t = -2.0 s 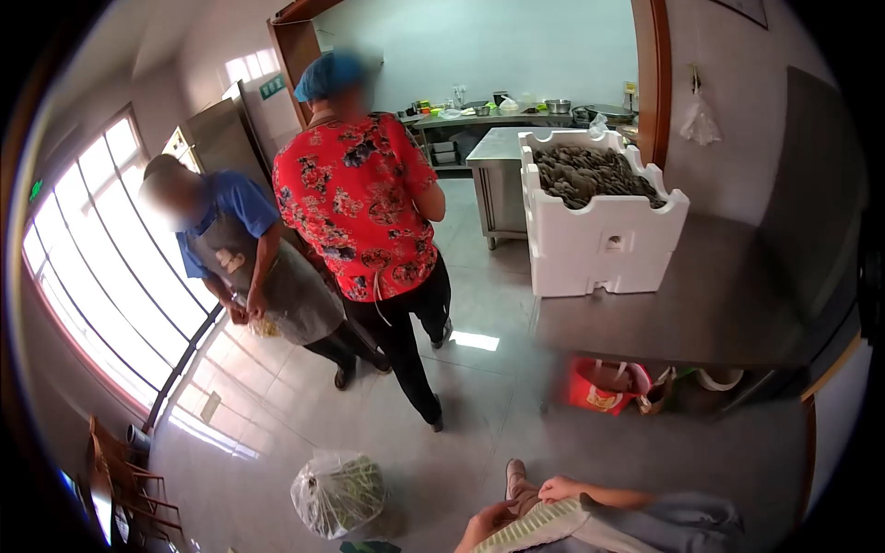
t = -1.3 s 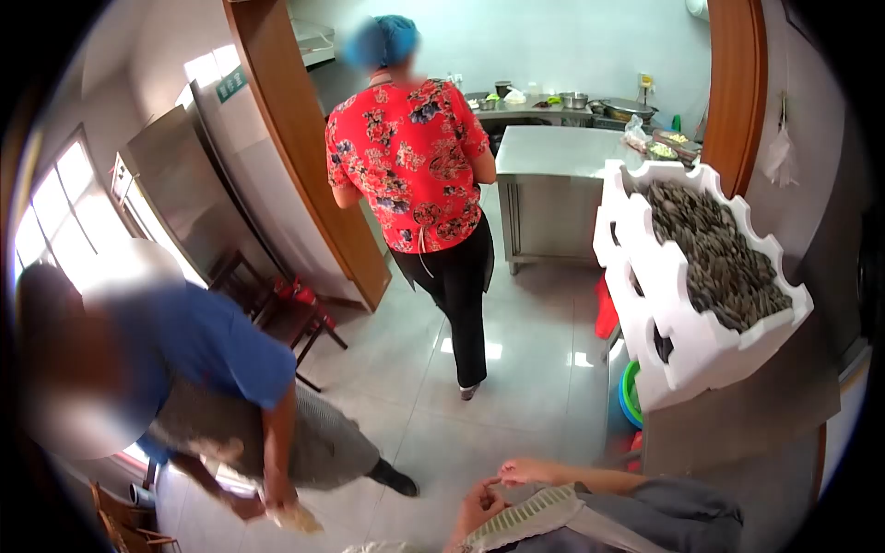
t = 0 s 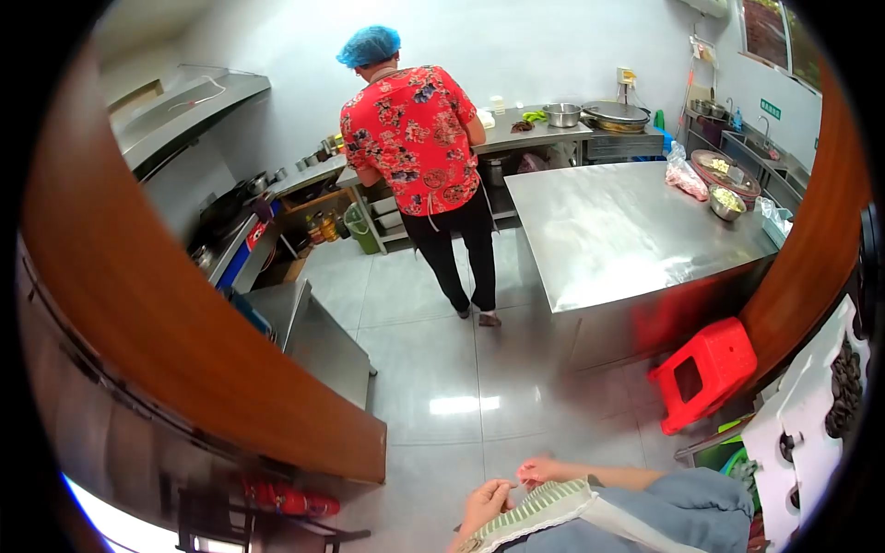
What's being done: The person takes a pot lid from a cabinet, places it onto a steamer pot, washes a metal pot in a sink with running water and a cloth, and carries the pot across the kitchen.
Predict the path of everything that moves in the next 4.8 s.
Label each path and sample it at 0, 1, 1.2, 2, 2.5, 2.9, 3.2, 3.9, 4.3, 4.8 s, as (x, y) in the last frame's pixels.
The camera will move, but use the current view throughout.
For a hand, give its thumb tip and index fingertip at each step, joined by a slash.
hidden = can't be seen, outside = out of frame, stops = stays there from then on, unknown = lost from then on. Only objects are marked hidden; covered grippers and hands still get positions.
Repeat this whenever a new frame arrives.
clear plastic bag: hidden (384, 153) (384, 153) (384, 153) (384, 153) (387, 149) (373, 149) (367, 155) (364, 147) (366, 147)
left hand: (508, 487)/(514, 486) (378, 216)/(383, 216) (379, 195)/(384, 195) (357, 166)/(359, 167) (373, 153)/(372, 159) (374, 152)/(375, 153) (362, 149)/(364, 149) (353, 150)/(356, 150) stops
right hand: (519, 477)/(520, 482) (404, 233)/(405, 239) (401, 212)/(400, 217) (374, 174)/(376, 178) (376, 160)/(377, 163) (374, 156)/(374, 159) (380, 115)/(388, 115) (378, 151)/(384, 152) (371, 141)/(373, 140) (368, 144)/(369, 147)

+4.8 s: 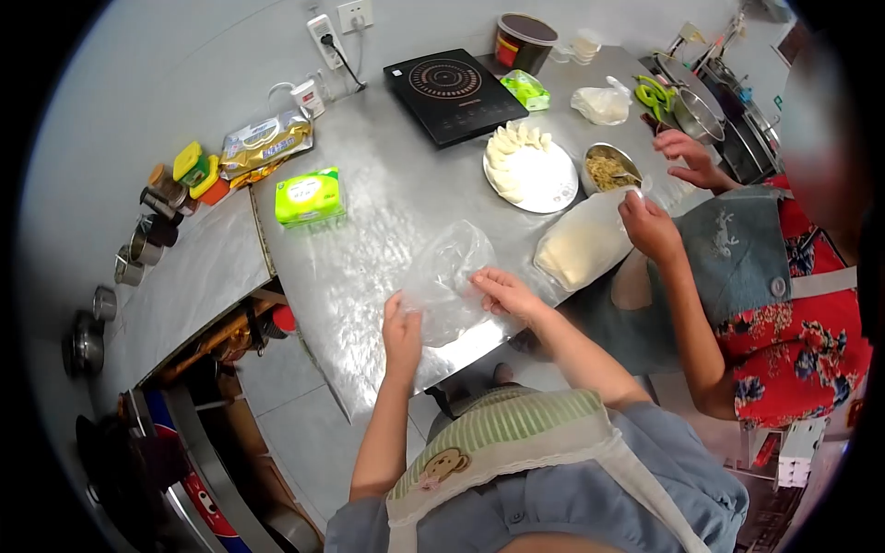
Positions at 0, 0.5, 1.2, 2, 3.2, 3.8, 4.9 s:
clear plastic bag: (445, 281) (467, 314) (488, 351) (511, 317) (467, 318) (498, 305) (487, 347)
left hand: (414, 312)/(413, 298) (451, 316)/(445, 302) (460, 344)/(460, 328) (463, 399)/(456, 370) (411, 324)/(410, 324) (486, 324)/(481, 327) (478, 367)/(482, 362)
right hand: (475, 285)/(471, 288) (468, 301)/(461, 300) (502, 305)/(497, 307) (548, 263)/(549, 266) (507, 316)/(510, 308) (492, 319)/(492, 311) (478, 354)/(463, 346)

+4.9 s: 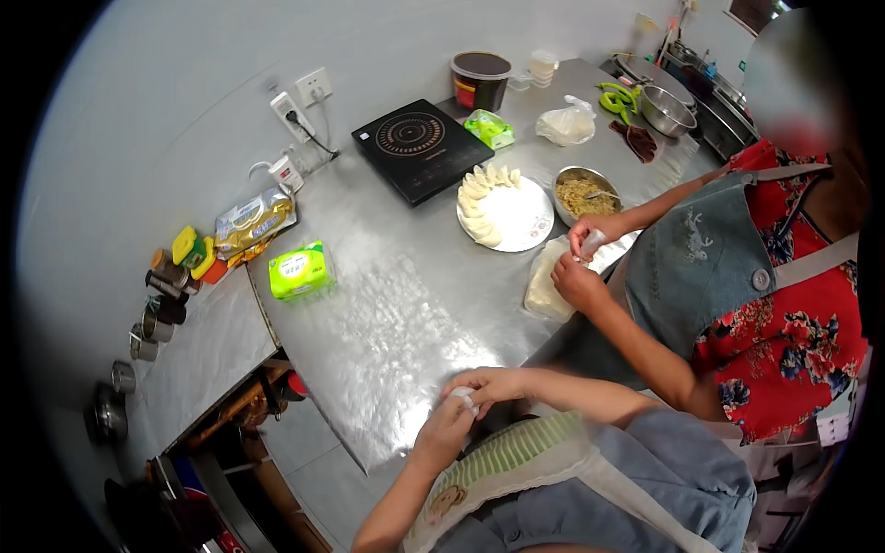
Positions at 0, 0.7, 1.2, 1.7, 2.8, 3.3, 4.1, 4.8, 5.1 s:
clear plastic bag: (465, 400) (443, 365) (390, 249) stops
left hand: (464, 417)/(467, 412) (465, 394)/(466, 390) (651, 478)/(669, 463) unknown
right hand: (464, 405)/(450, 399) (455, 380)/(448, 366) (523, 444)/(515, 444) (546, 490)/(541, 483) outside outside outside outside outside

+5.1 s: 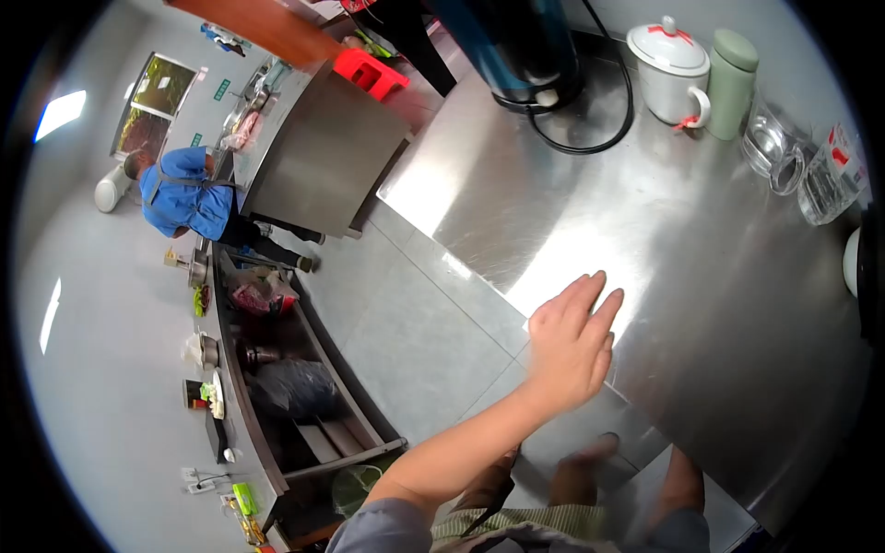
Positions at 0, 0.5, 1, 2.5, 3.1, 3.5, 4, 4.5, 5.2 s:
steel cabinet door: (657, 505) (657, 505) (657, 505) (657, 505) outside (383, 479) hidden hidden hidden
steel pot with black handles: hidden hidden hidden (512, 510) (417, 476) (271, 379) (223, 289) (195, 291) (179, 263)
glass lid with black knob: hidden hidden hidden (514, 509) (420, 472) (271, 374) (223, 288) (194, 291) (179, 262)
left hand: (606, 337)/(625, 293) (632, 327)/(632, 290) (628, 328)/(628, 289) (404, 501)/(423, 493) (328, 485)/(341, 474) (249, 419)/(253, 410) (207, 350)/(210, 343) (196, 330)/(203, 322) (182, 273)/(186, 274)
right hand: (685, 398)/(681, 394) (679, 388)/(675, 384) (673, 390)/(671, 384) outside outside (351, 470)/(370, 452) (239, 264)/(255, 258) (191, 258)/(203, 255) (179, 240)/(185, 240)

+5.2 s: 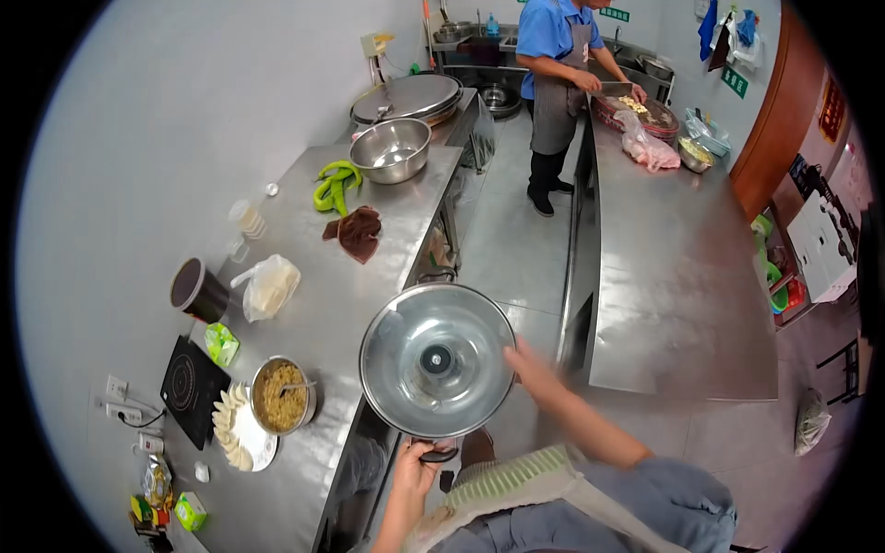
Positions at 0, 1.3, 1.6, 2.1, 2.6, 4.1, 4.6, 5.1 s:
steel pot with black handles: (437, 362) (478, 79) (473, 61) (451, 46) (449, 36) (517, 13) (499, 15) (518, 30)
glass lid with black knob: (437, 359) (477, 75) (473, 58) (451, 46) (449, 37) (523, 17) (515, 19) (537, 21)
left hand: (432, 446)/(430, 422) (483, 95)/(482, 95) (480, 76)/(478, 77) (462, 55)/(457, 58) (458, 46)/(455, 48) (505, 13)/(505, 8) (495, 20)/(492, 18) (509, 31)/(508, 33)
right hand: (507, 350)/(504, 336) (504, 64)/(506, 71) (495, 46)/(495, 53) (465, 41)/(467, 43) (460, 33)/(460, 32) (518, 16)/(513, 18) (521, 16)/(515, 15) (543, 17)/(539, 19)

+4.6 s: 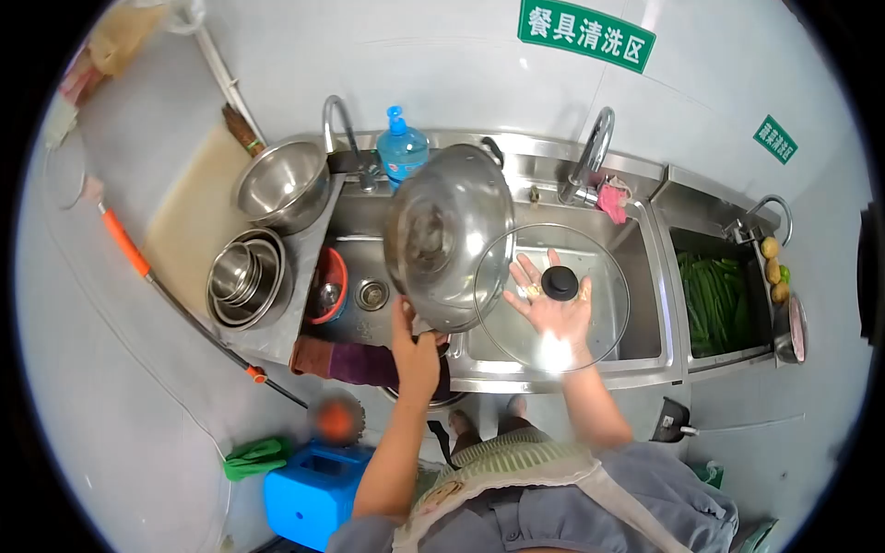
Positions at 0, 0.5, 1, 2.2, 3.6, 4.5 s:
steel pot with black handles: (449, 238) (533, 252) (567, 292) (567, 273) (558, 279) (569, 271)
glass lid with black knob: (553, 294) (656, 294) (657, 303) (462, 296) (451, 315) (436, 323)
left hand: (432, 334)/(408, 295) (498, 304)/(489, 281) (520, 295)/(512, 292) (434, 334)/(429, 318) (420, 357)/(414, 340) (406, 372)/(400, 353)
right hand: (595, 276)/(556, 250) (689, 284)/(660, 262) (683, 293)/(657, 278) (603, 168)/(603, 170) (575, 329)/(573, 330) (593, 315)/(592, 318)

